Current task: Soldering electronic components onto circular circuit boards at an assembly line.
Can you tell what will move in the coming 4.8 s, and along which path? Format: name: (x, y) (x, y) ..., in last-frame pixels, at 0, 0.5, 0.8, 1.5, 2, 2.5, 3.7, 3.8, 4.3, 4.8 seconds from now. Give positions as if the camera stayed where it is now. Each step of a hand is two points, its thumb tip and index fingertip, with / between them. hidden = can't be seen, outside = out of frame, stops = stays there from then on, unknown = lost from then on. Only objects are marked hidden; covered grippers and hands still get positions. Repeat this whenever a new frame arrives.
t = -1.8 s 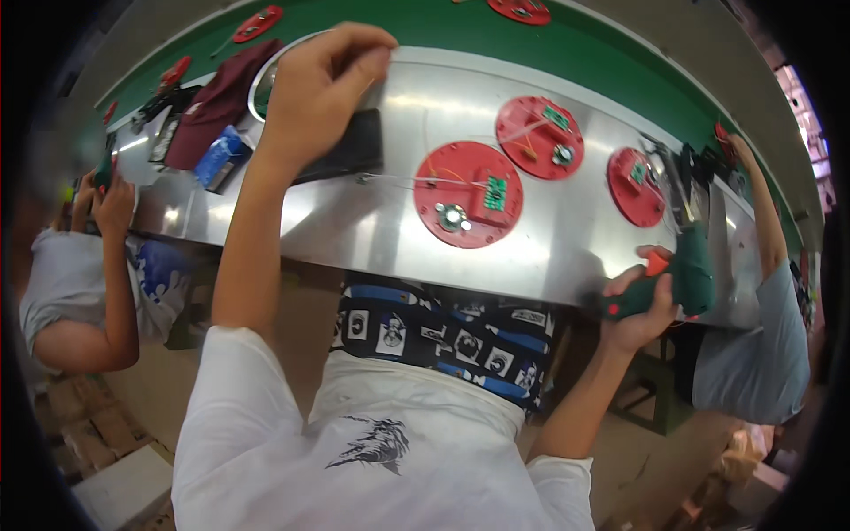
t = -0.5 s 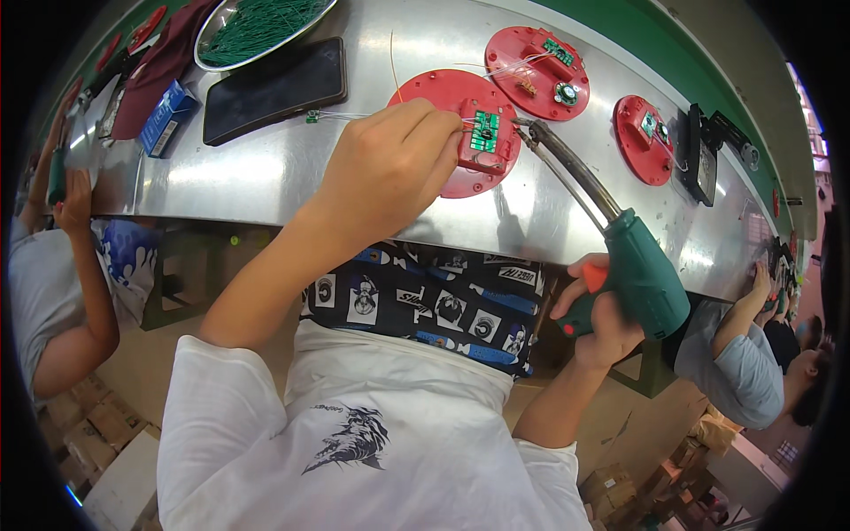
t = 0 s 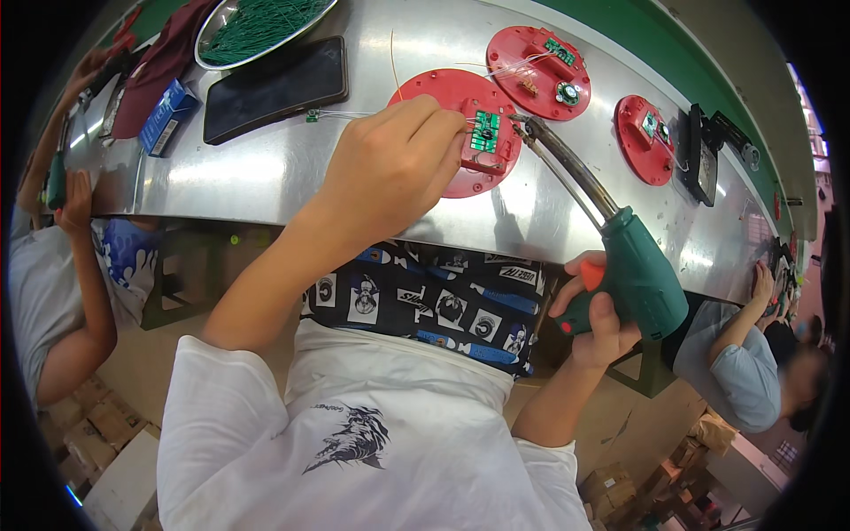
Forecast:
green soldering gun: (639, 269) (640, 267) (635, 270) (620, 270) (669, 264) (691, 211) (691, 216) (692, 220) (695, 221) (705, 251)
red disc with circuit board: (456, 133) (456, 133) (456, 133) (456, 133) (456, 133) (456, 133) (456, 133) (456, 133) (475, 152) (696, 39)
left hand: (452, 139)/(455, 129) (443, 124)/(440, 121) (439, 132)/(457, 111) (451, 146)/(450, 137) (449, 144)/(451, 134) (447, 140)/(447, 132) (443, 86)/(452, 78) (455, 72)/(463, 65) (443, 178)/(457, 111) outside
right hand: (602, 293)/(610, 241) (602, 292)/(612, 237) (596, 297)/(614, 237) (581, 300)/(586, 252) (634, 284)/(640, 229) (677, 218)/(653, 194) (676, 219)/(654, 198) (678, 222)/(655, 201) (678, 223)/(658, 201) (694, 248)/(671, 222)

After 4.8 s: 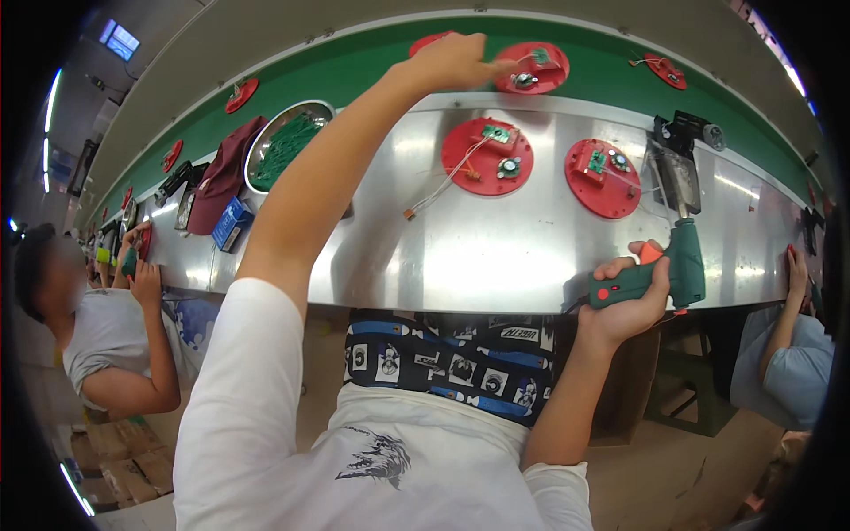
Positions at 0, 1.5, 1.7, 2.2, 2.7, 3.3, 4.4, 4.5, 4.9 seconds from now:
green soldering gun: (683, 259) (672, 240) (671, 241) (673, 250) (574, 308) (566, 288) (569, 298) (568, 298) (575, 288)
red disc with circuit board: (430, 46) (411, 229) stops
left hand: (507, 68)/(469, 56) (302, 116)/(302, 114) (320, 125)/(319, 120) (324, 120)/(324, 112) (421, 235)/(420, 225) (425, 232)/(421, 226) (424, 235)/(425, 223) stops
right hand: (669, 261)/(640, 246) (657, 246)/(632, 235) (657, 243)/(631, 234) (658, 259)/(637, 240) (540, 335)/(543, 298) (536, 323)/(540, 283) (536, 330)/(542, 285) (536, 330)/(541, 285) (546, 323)/(555, 276)

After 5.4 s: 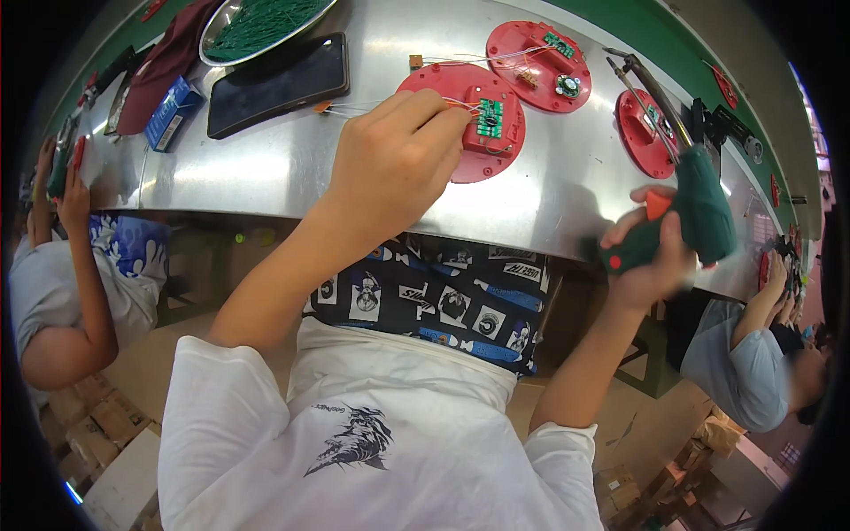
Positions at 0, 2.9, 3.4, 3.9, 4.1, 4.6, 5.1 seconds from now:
green soldering gun: (701, 206) hidden hidden hidden hidden (700, 250) (689, 254)
right hand: (675, 211)/(656, 185) (686, 101)/(709, 77) (645, 82)/(646, 63) (630, 101)/(622, 88) (638, 141)/(628, 128) (681, 243)/(673, 222) (670, 240)/(670, 226)

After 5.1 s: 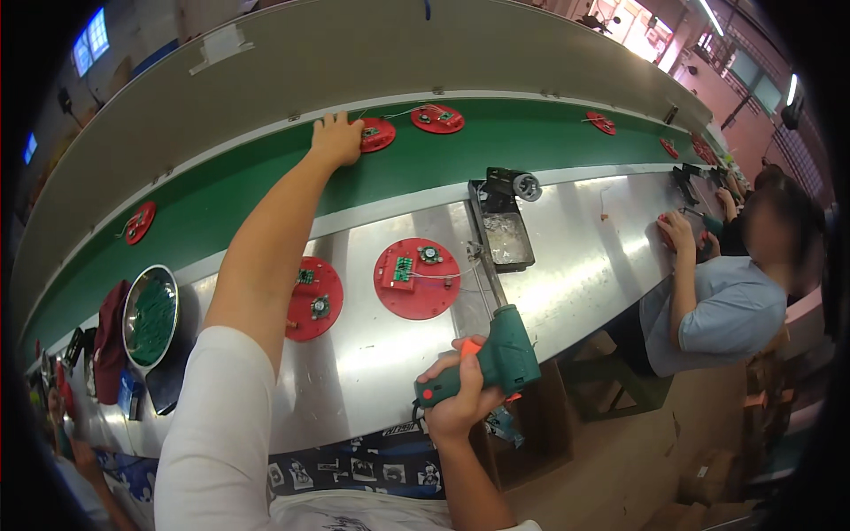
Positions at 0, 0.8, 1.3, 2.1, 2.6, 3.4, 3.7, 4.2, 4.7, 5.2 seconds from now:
green soldering gun: (507, 348) (509, 328) (500, 319) (495, 319) (492, 318) (480, 319) (461, 329) (436, 405) (410, 425) (401, 415)
red disc with circuit board: (372, 134) (278, 405) (277, 367) stops
left hand: (352, 147)/(361, 127) (284, 417)/(270, 390) (169, 290)/(168, 284) (143, 269)/(146, 258) (147, 267)/(152, 261) (148, 271)/(151, 262) (267, 375)/(270, 363) (277, 372)/(275, 366) stops
right hand: (471, 356)/(475, 337) (478, 337)/(469, 325) (475, 331)/(464, 322) (473, 333)/(464, 318) (467, 331)/(459, 319) (448, 334)/(451, 317) (440, 353)/(433, 330) (409, 427)/(416, 380) (385, 454)/(388, 407) (381, 447)/(382, 406)

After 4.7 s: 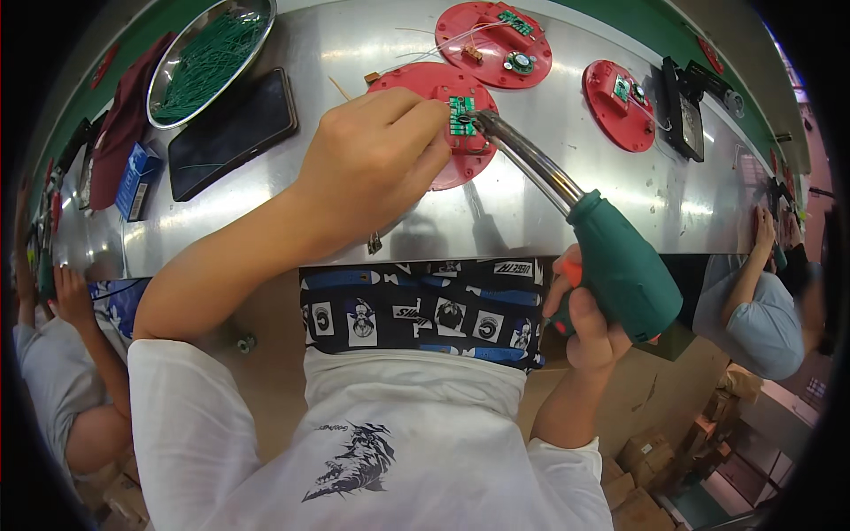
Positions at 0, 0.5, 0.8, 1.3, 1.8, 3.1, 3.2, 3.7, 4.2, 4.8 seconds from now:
green soldering gun: (622, 263) (612, 246) (632, 244) (692, 272) (654, 248) (616, 247) (617, 249) (613, 245) (751, 395) (738, 298)
left hand: (431, 131)/(439, 120) (429, 131)/(429, 122) (427, 132)/(429, 124) (431, 139)/(425, 129) (431, 138)/(425, 130) (432, 133)/(432, 122) unknown
right hand: (574, 294)/(586, 231) (569, 282)/(575, 228) (594, 274)/(598, 214) (644, 300)/(653, 234) (611, 277)/(625, 223) (569, 276)/(579, 230) (570, 277)/(582, 228) (567, 276)/(582, 223) (733, 334)/(753, 316) (714, 278)/(726, 263)

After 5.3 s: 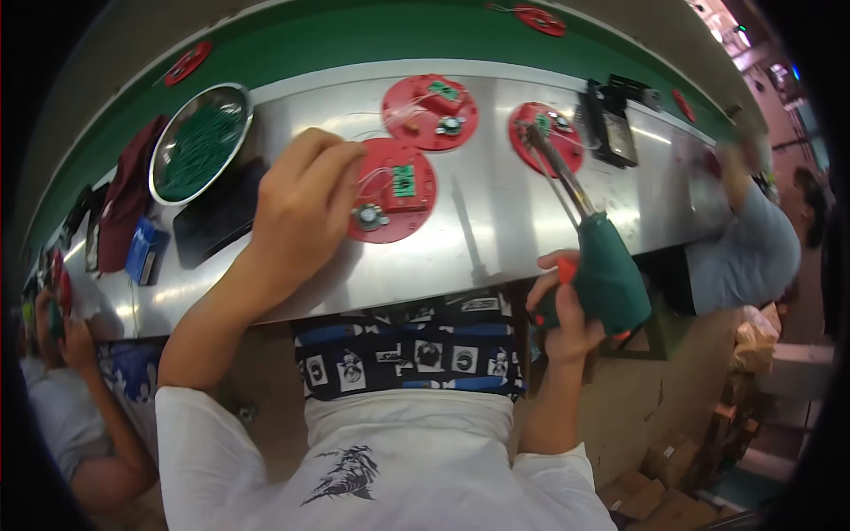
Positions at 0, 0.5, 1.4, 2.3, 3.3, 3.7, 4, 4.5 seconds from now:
green soldering gun: (607, 269) (532, 281) (581, 270) (677, 248) (670, 237) (678, 232) (677, 222) (677, 218)
red disc with circuit board: (384, 190) (384, 190) (384, 190) (424, 26) (554, 46) (489, 11) stops
red disc with circuit board: hidden hidden hidden (296, 9) (296, 9) (423, 203) (379, 192) (379, 192)
left hand: (353, 168)/(358, 153) (375, 205)/(378, 195) (379, 204)/(382, 193) (457, 20)/outside (550, 64)/(537, 42) (406, 237)/(411, 176) (345, 204)/(330, 150) (222, 114)/(220, 112)
right hand: (559, 285)/(570, 241) (500, 308)/(500, 271) (547, 297)/(551, 252) (663, 239)/(650, 226) (657, 222)/(648, 217) (663, 220)/(646, 213) (661, 212)/(644, 209) (667, 210)/(649, 207)

